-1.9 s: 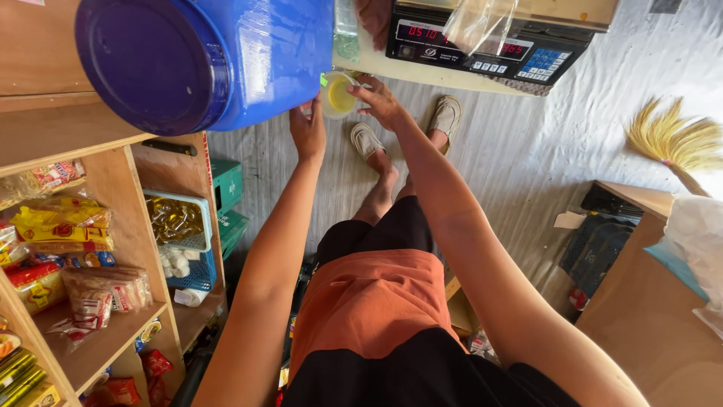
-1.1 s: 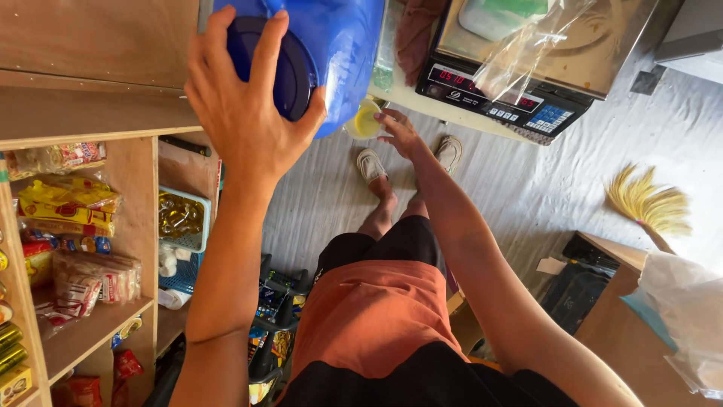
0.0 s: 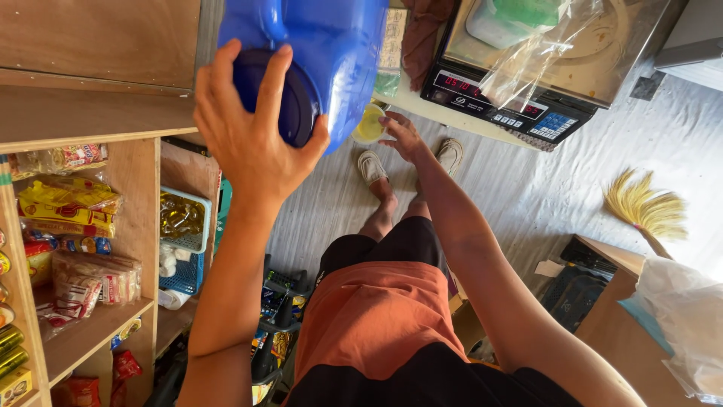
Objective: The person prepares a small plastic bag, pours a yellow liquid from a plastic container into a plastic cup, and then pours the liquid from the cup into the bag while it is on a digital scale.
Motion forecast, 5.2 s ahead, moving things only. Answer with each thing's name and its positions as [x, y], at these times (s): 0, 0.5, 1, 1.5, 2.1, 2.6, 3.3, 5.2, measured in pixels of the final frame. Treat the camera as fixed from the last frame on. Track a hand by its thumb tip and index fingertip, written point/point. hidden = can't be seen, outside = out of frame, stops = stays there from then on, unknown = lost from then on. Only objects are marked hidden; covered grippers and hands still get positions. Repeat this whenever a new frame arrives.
left hand: [315, 120]/[284, 57] [364, 183]/[348, 161] [351, 117]/[357, 118] [356, 115]/[350, 111] [351, 114]/[356, 114] [352, 111]/[351, 109] [359, 113]/[346, 105] unknown
right hand: [382, 118]/[384, 112] [385, 115]/[381, 110] [383, 116]/[383, 111] [384, 116]/[383, 110] [385, 115]/[384, 109] [385, 115]/[385, 110] [385, 118]/[384, 112] [513, 316]/[458, 245]

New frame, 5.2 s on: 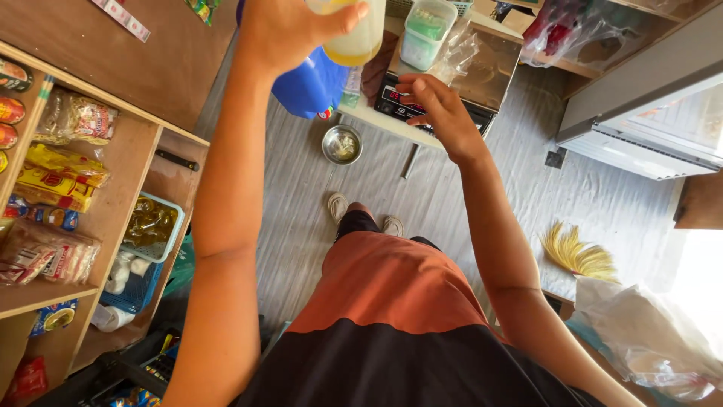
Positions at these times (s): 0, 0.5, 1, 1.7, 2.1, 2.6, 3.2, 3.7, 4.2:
large blue plastic jug with dark lid: [307, 79] [307, 79] [307, 79] [332, 48] [339, 50] stops
clear plastic measuring cup: hidden hidden [363, 24] [338, 28] [338, 27] [346, 28] [349, 31] stops
right hand: [424, 80]/[401, 81] [402, 111]/[402, 87] [351, 77]/outside [317, 64]/[352, 2] [313, 61]/[354, 5] [320, 61]/[361, 8] [323, 63]/[364, 11] stops

